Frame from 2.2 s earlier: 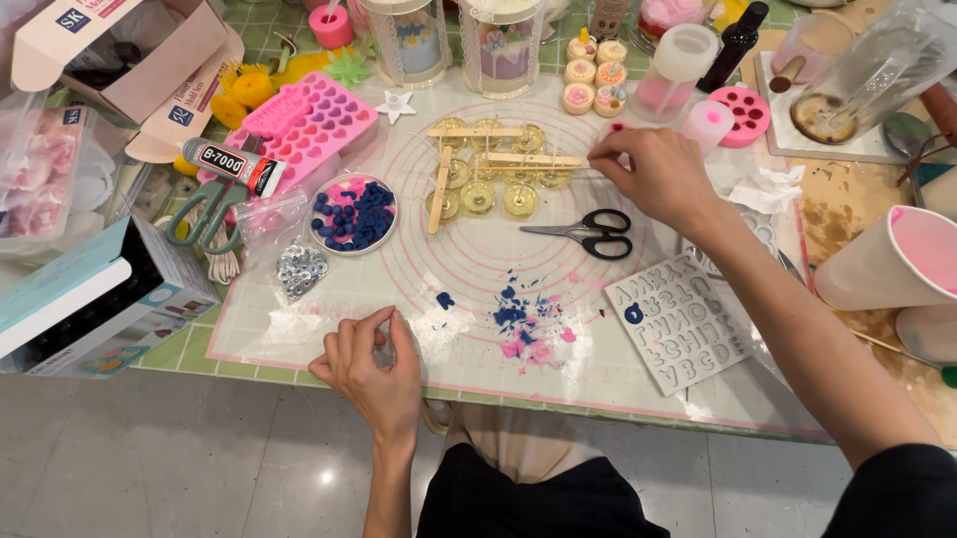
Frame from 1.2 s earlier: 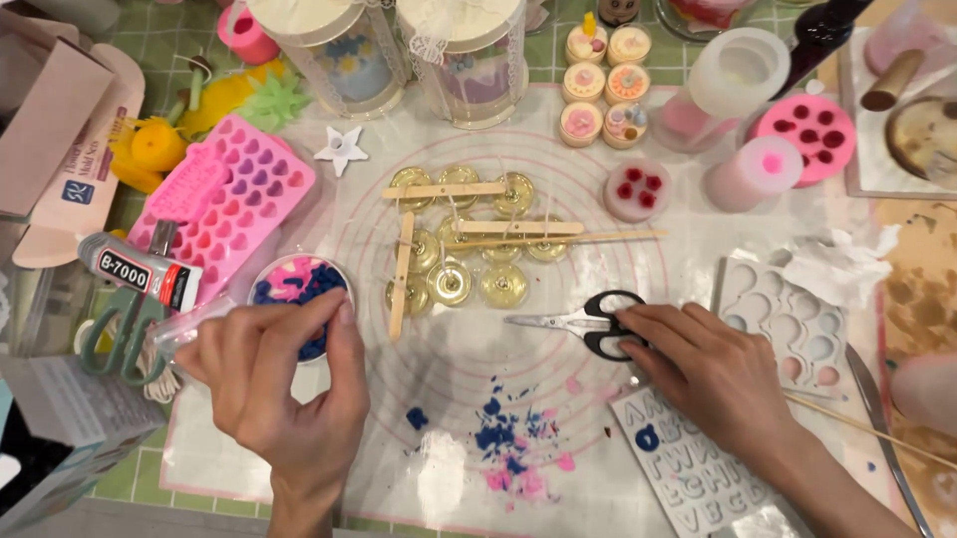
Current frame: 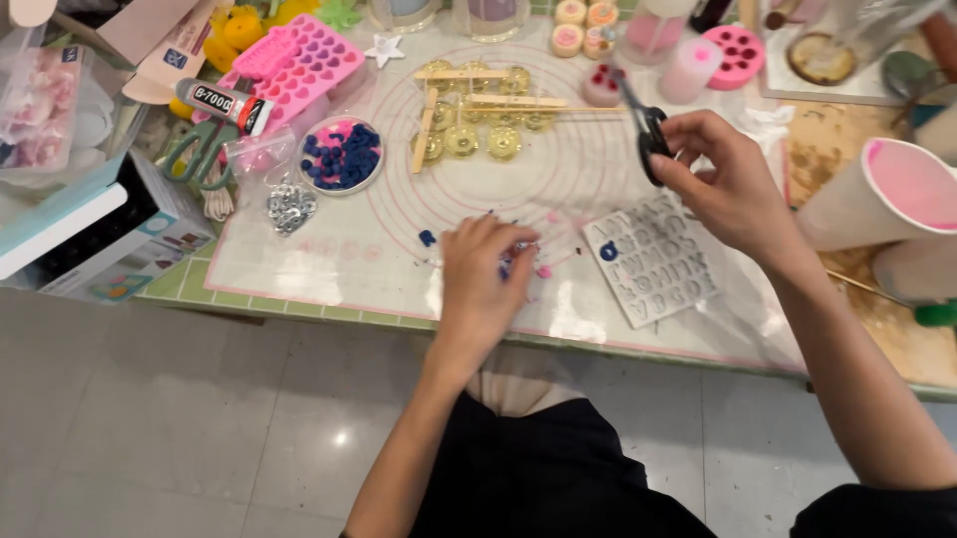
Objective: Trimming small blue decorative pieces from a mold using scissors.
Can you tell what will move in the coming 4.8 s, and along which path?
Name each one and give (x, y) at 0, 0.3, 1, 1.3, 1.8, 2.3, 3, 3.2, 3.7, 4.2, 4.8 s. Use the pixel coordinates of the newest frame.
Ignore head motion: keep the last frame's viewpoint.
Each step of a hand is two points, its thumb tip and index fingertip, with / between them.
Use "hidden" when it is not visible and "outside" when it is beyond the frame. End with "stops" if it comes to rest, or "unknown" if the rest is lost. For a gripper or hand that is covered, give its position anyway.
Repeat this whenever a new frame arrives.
black-handled scissors: (643, 126) (704, 198) (606, 242) (653, 211) (640, 213) stops
small blue decorative piece: (426, 238) (426, 238) (418, 244) (415, 247) (533, 236) (557, 228) (633, 222) (637, 210) (647, 181) (521, 248) (523, 247)
left hand: (530, 254)/(533, 242) (561, 250)/(568, 227) (403, 247)/(394, 234) (422, 254)/(413, 244) (527, 238)/(532, 225) (556, 234)/(556, 217) (475, 236)/(477, 226) (348, 254)/(349, 244) (114, 238)/(87, 227) (252, 98)/(230, 64) (454, 44)/(454, 16)
right hand: (657, 164)/(656, 140) (691, 225)/(683, 221) (596, 265)/(593, 265) (655, 235)/(681, 213) (657, 232)/(676, 230) (578, 234)/(571, 219) (644, 231)/(635, 223) (651, 221)/(642, 209) (652, 180)/(652, 178) (537, 251)/(525, 240) (537, 249)/(530, 240)

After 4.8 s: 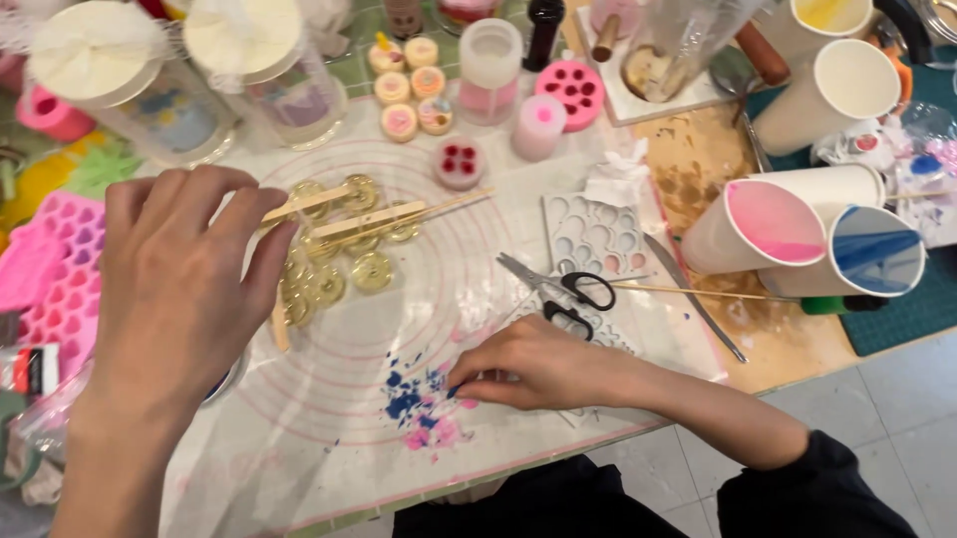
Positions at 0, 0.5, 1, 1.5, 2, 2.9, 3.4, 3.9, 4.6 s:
small blue decorative piece: (452, 390) (479, 321) (480, 285) (488, 283) (513, 254) (508, 259) (541, 233) (540, 211) (497, 263)
pink heart-pattern silicone mold: (63, 276) (63, 276) (63, 276) (63, 276) (63, 276) outside (62, 280) stops
left hand: (289, 232)/(277, 204) (350, 240)/(340, 219) (396, 247)/(385, 225) (110, 276)/(95, 251) outside outside outside outside outside
right hand: (468, 401)/(457, 388) (492, 330)/(477, 325) (493, 290)/(482, 292) (501, 286)/(491, 288) (521, 258)/(510, 258) (520, 259)/(508, 261) (549, 234)/(544, 241) (550, 209)/(545, 223) (510, 263)/(499, 265)

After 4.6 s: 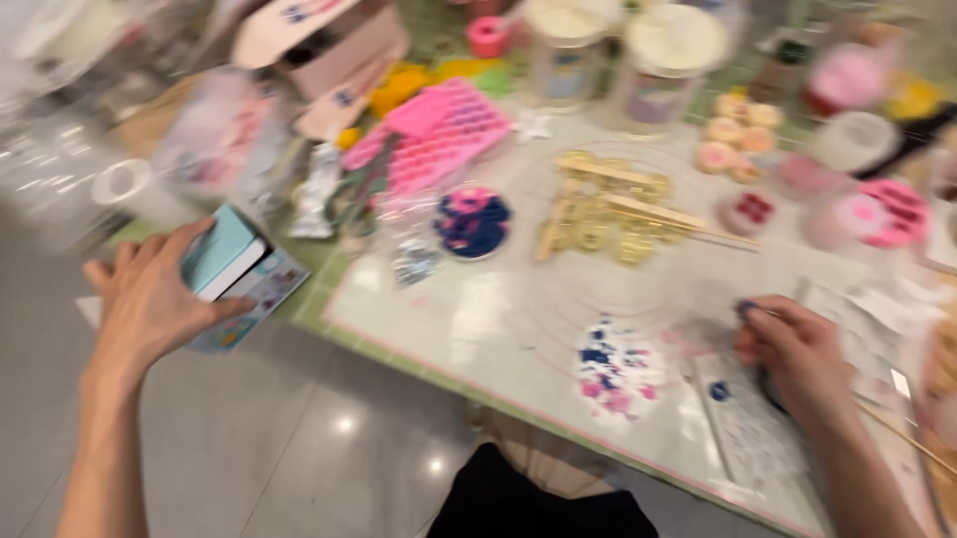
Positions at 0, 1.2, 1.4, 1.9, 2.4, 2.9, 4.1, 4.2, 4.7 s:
small blue decorative piece: (745, 309) outside (954, 471) (908, 468) (936, 448) outside (734, 324) (700, 309) (641, 302)
light blue colorant box: (239, 276) (247, 249) stops
silver craft knife: hidden hidden hidden (839, 486) hidden hidden (618, 343) (562, 321) (559, 329)
left hand: (248, 316)/(211, 226) (793, 496)/(814, 418) (790, 476)/(811, 423) (795, 506)/(810, 498) (803, 519)/(790, 500) outside (633, 322)/(644, 309) (602, 312)/(604, 303) (614, 328)/(599, 308)
right hand: (760, 316)/(744, 313) outside outside/(952, 473) (925, 482)/(898, 471) outside/(920, 447) outside/(943, 474) (740, 339)/(714, 330) (713, 325)/(689, 314) (657, 314)/(643, 301)

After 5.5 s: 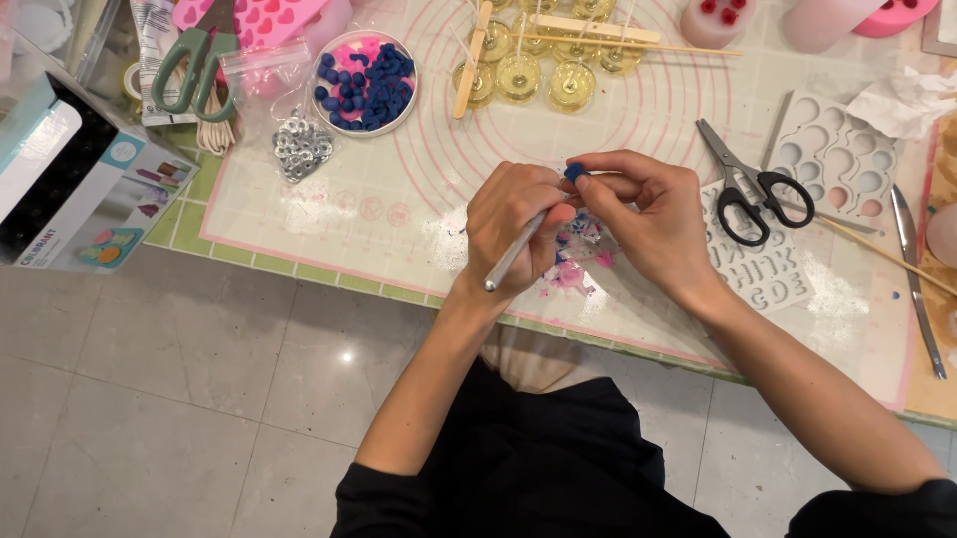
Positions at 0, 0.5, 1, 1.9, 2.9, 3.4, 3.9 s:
silver craft knife: (522, 242) (514, 242) (549, 246) (545, 233) (545, 223) (544, 222) (536, 236)
left hand: (578, 209)/(557, 191) (577, 209)/(554, 192) (593, 205)/(568, 200) (585, 191)/(568, 192) (583, 184)/(567, 194) (579, 183)/(563, 193) (582, 206)/(563, 202)

